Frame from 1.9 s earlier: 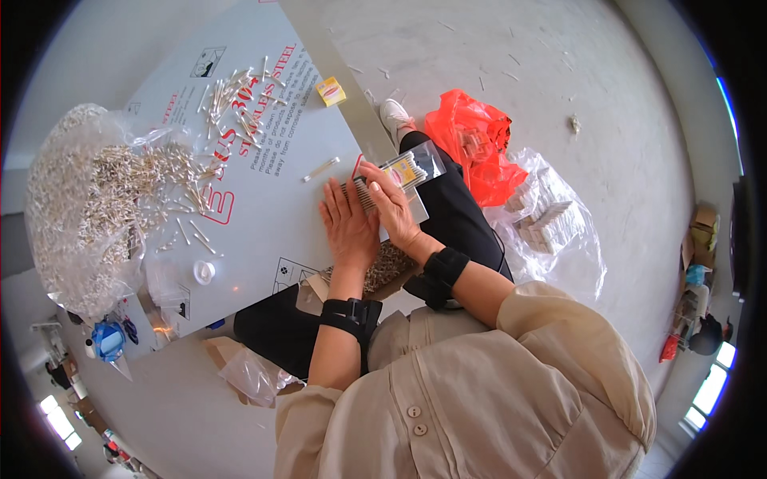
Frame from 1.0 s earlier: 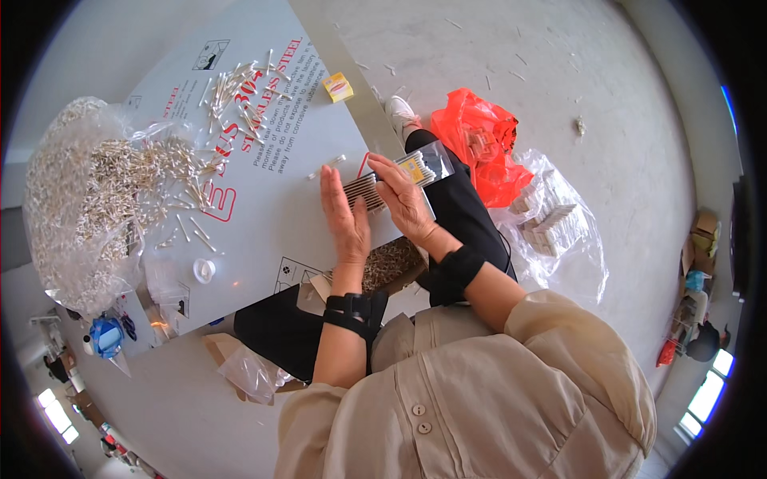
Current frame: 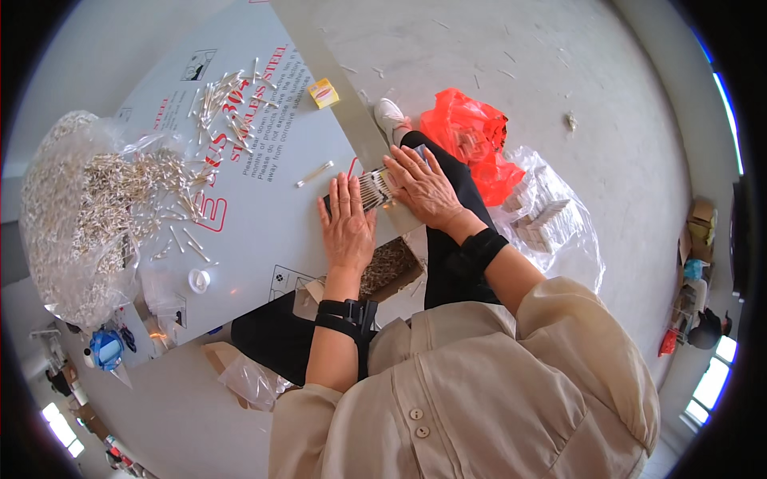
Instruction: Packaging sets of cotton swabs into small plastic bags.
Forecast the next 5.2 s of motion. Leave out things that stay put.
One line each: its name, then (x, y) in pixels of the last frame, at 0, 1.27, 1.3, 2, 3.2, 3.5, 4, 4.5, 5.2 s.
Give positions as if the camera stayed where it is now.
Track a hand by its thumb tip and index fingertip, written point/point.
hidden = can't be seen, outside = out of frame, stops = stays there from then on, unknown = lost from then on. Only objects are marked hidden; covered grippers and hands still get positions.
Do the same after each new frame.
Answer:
bunch of wooden cotton swabs: (373, 189) (378, 185) (379, 185) (379, 184) (393, 178) (401, 174) stops
left hand: (372, 211)/(351, 177) (359, 180)/(342, 157) (355, 179)/(339, 157) (346, 178)/(328, 161) (359, 176)/(345, 159) (367, 171)/(353, 151) (354, 177)/(345, 158) (374, 171)/(353, 150) (348, 195)/(333, 178)
right hand: (394, 192)/(388, 157) (405, 157)/(399, 148) (405, 157)/(399, 148) (407, 158)/(401, 150) (414, 150)/(399, 145) (411, 152)/(396, 147) (423, 149)/(406, 144) (415, 150)/(400, 142) (426, 149)/(419, 141)

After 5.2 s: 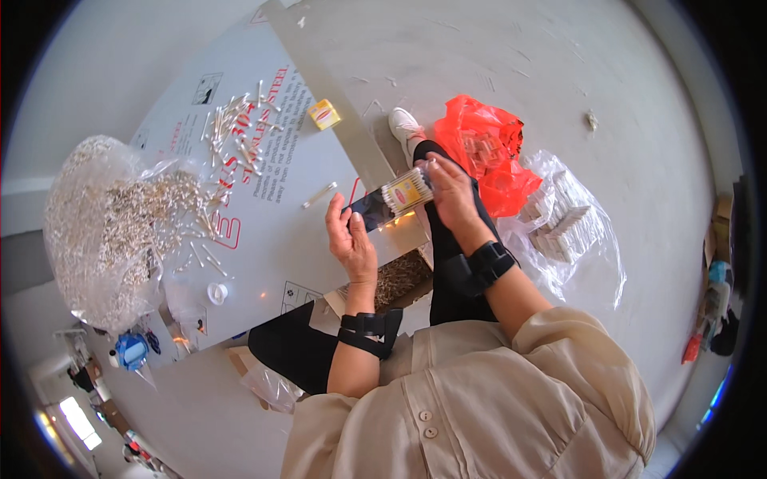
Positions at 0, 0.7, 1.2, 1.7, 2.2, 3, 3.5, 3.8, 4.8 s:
bunch of wooden cotton swabs: hidden hidden hidden hidden hidden (232, 185) (307, 210) (292, 222) (292, 222)
pair of cotton swabs: (319, 195) (319, 195) (319, 195) (319, 195) (319, 195) (319, 234) (316, 237) (312, 241) (320, 235)
left hand: (351, 215)/(337, 198) (412, 247)/(390, 213) (402, 207)/(363, 178) (414, 192)/(378, 166) (294, 227)/(275, 219) (234, 196)/(222, 185) (298, 217)/(287, 211) (208, 228)/(206, 231) (269, 268)/(269, 269)
right hand: (431, 163)/(424, 155) (432, 180)/(427, 185) (407, 159)/(413, 177) (418, 160)/(414, 175) (412, 177)/(415, 166) (336, 232)/(334, 229) stops

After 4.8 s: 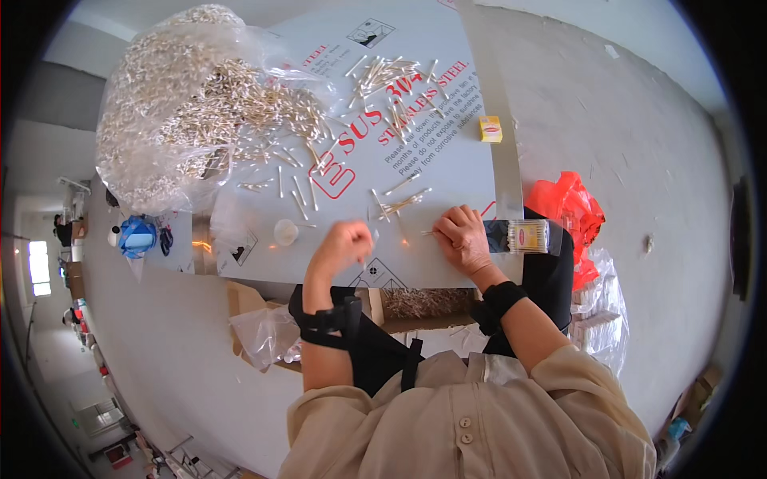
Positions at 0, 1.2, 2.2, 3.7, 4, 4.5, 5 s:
bunch of wooden cotton swabs: (399, 201) (396, 200) (419, 219) (435, 223) (439, 228) (429, 226) (438, 225)
left hand: (356, 235)/(356, 237) (388, 194)/(386, 186) (404, 216)/(397, 211) (430, 227)/(424, 201) (445, 246)/(428, 208) (410, 215)/(393, 190) (415, 209)/(409, 186)
right hand: (439, 234)/(439, 232) (432, 235)/(432, 236) (432, 240)/(431, 232) (456, 216)/(456, 200) (456, 215)/(454, 199) (455, 207)/(452, 190) (465, 207)/(462, 189)

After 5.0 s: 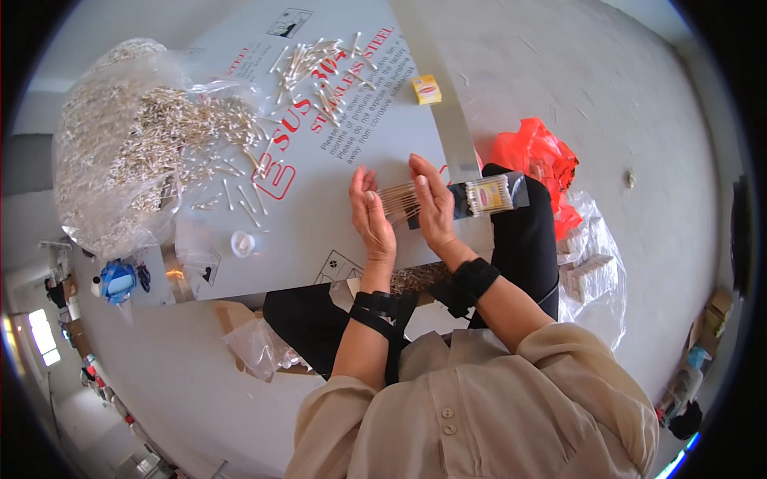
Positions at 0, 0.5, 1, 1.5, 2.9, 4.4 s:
bunch of wooden cotton swabs: (398, 201) (402, 205) (402, 202) (400, 201) (398, 200) (415, 196)
left hand: (367, 190)/(359, 167) (275, 168)/(268, 158) (354, 152)/(341, 151) (333, 155)/(324, 156) (346, 190)/(330, 170) (420, 211)/(395, 172)
right hand: (421, 177)/(415, 159) (420, 190)/(420, 170) (415, 193)/(416, 171) (414, 194)/(416, 171) (422, 178)/(419, 159) (441, 176)/(434, 155)

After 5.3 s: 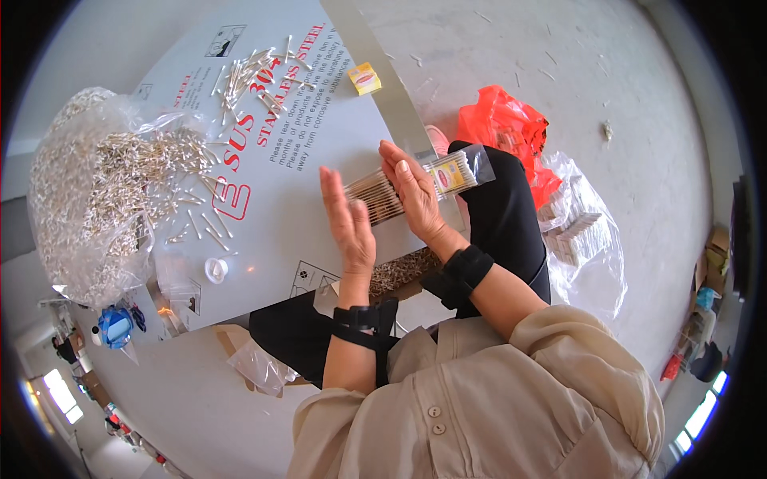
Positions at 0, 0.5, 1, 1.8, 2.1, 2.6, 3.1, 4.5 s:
single cotton swab: hidden hidden hidden hidden hidden hidden (352, 214) (311, 221)
left hand: (363, 202)/(336, 171) (398, 243)/(385, 197) (341, 187)/(320, 163) (358, 194)/(326, 168) (323, 199)/(307, 174) (363, 223)/(338, 199) (347, 209)/(345, 207) (296, 253)/(294, 252)
right hand: (400, 161)/(384, 144) (408, 160)/(388, 146) (389, 170)/(380, 147) (392, 167)/(381, 148) (395, 165)/(385, 147) (411, 203)/(409, 197) (388, 209)/(384, 203) (352, 208)/(346, 197)

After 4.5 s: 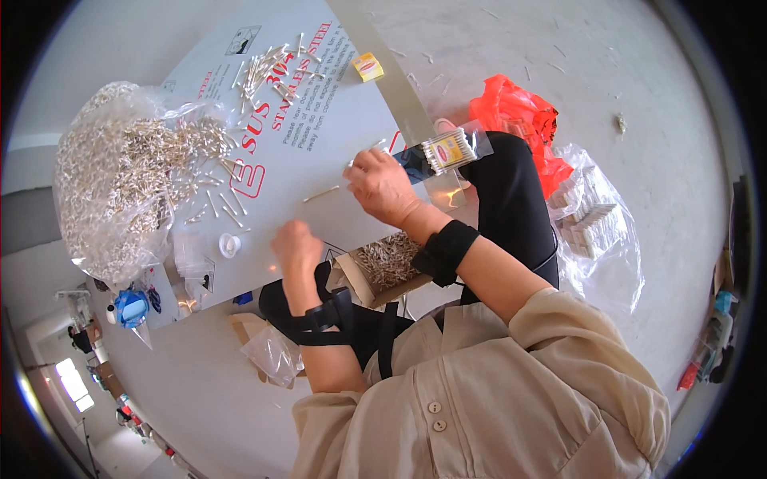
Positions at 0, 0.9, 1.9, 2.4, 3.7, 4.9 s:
bunch of wooden cotton swabs: (369, 168) (378, 178) stops
left hand: (307, 235)/(305, 234) (286, 230)/(255, 213) (342, 175)/(320, 156) (355, 180)/(328, 153) (360, 189)/(354, 192) (367, 190)/(360, 192)
right hand: (358, 188)/(351, 177) (414, 189)/(410, 184) (391, 149)/(386, 127) (398, 145)/(391, 128) (406, 170)/(410, 170) (401, 173)/(403, 170)

